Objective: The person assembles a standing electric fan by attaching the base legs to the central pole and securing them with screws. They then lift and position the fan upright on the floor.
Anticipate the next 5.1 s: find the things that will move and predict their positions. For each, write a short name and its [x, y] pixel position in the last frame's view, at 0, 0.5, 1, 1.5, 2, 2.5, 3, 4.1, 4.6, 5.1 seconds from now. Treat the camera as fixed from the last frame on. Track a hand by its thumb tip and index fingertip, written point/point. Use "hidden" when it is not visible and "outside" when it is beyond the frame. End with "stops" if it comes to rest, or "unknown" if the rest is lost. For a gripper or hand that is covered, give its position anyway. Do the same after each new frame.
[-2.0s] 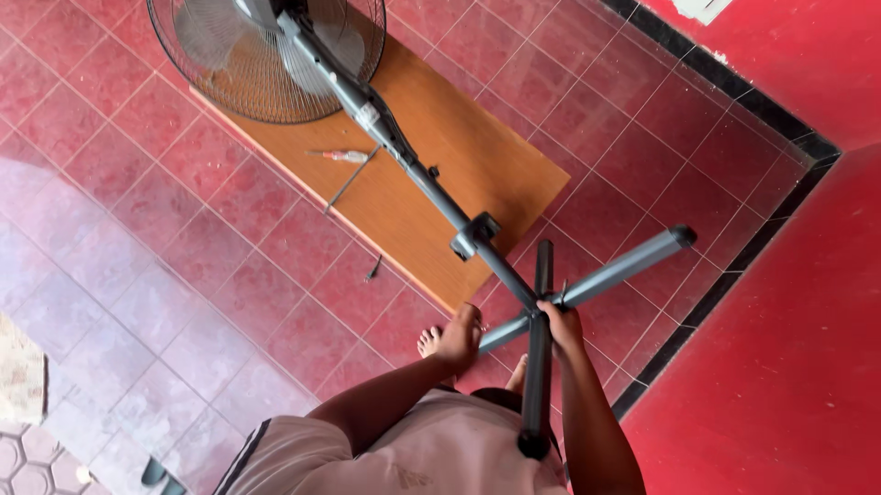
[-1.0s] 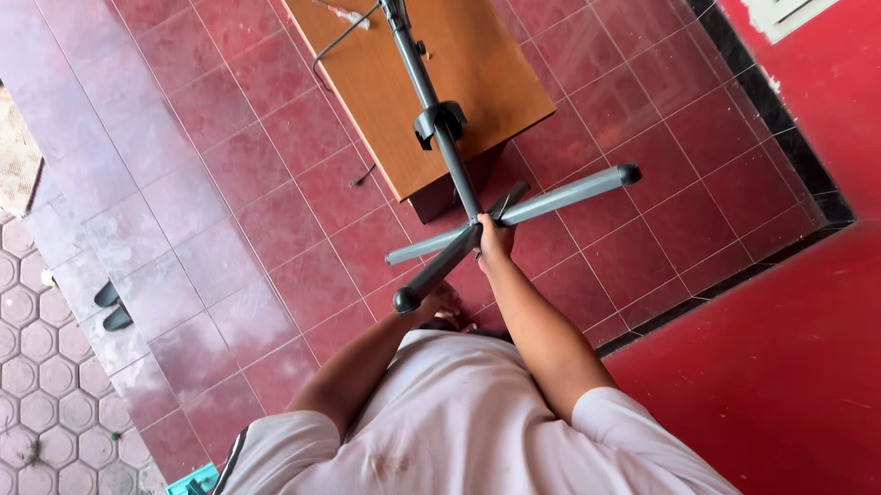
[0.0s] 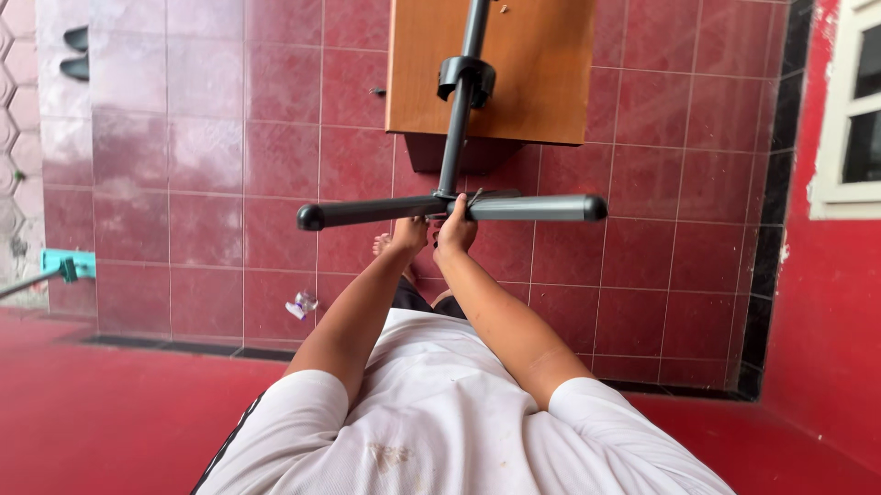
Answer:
black-handled screwdriver: [471, 203] [476, 210] [475, 210] [471, 220] [482, 198] [495, 173] hidden hidden hidden [506, 145]
left hand: [422, 207]/[426, 218] [429, 209]/[429, 206] [441, 221]/[439, 218] [446, 190]/[446, 197] [441, 189]/[447, 199] [435, 192]/[440, 198] [438, 192]/[443, 208] [447, 187]/[453, 197] [447, 189]/[456, 199] [444, 194]/[447, 198]
right hand: [464, 194]/[447, 206] [470, 199]/[456, 207] [471, 199]/[452, 210] [460, 218]/[457, 220] [556, 182]/[551, 188] [475, 180]/[478, 183] [529, 266]/[530, 262] [455, 225]/[452, 214] [513, 265]/[512, 257] [493, 166]/[493, 164]

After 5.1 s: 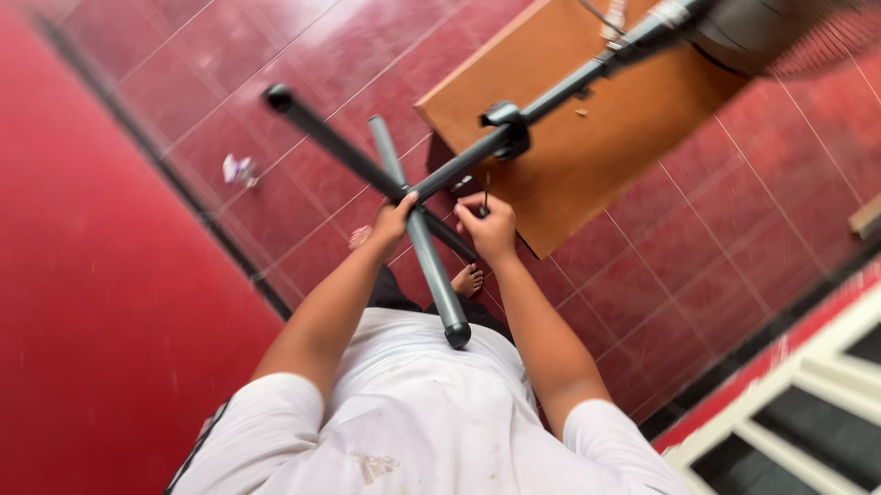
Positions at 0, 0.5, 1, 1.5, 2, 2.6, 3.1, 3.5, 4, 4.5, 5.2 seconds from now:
black-handled screwdriver: [485, 203] [443, 187] [433, 194] [440, 198] [435, 201] [432, 203] [420, 198] [428, 198] [427, 199] [422, 202] [426, 189]
left hand: [413, 194]/[415, 200] [412, 187]/[419, 203] [412, 187]/[420, 202] [411, 186]/[416, 197] [410, 186]/[418, 193] [410, 184]/[418, 191] [408, 179]/[414, 189] stops
right hand: [461, 208]/[463, 207] [421, 200]/[421, 198] [422, 201]/[418, 199] [424, 204]/[420, 201] [422, 202]/[421, 200] [422, 203]/[423, 202] [418, 199]/[419, 200] [422, 204]/[419, 200] [421, 204]/[416, 199] [422, 203]/[425, 203] [416, 193]/[419, 199]

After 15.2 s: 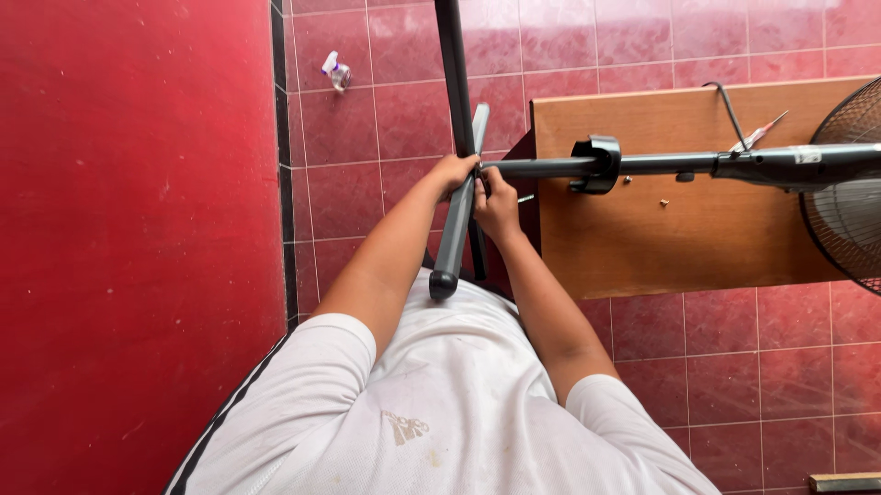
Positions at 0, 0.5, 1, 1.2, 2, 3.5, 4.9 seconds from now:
black-handled screwdriver: [486, 184] [479, 181] [480, 188] [482, 190] [508, 188] [509, 192] [517, 194]
right hand: [480, 177]/[481, 175] [482, 187]/[480, 178] [481, 194]/[482, 182] [483, 192]/[480, 181] [522, 210]/[512, 184] [521, 200]/[508, 191] [524, 200]/[525, 194]

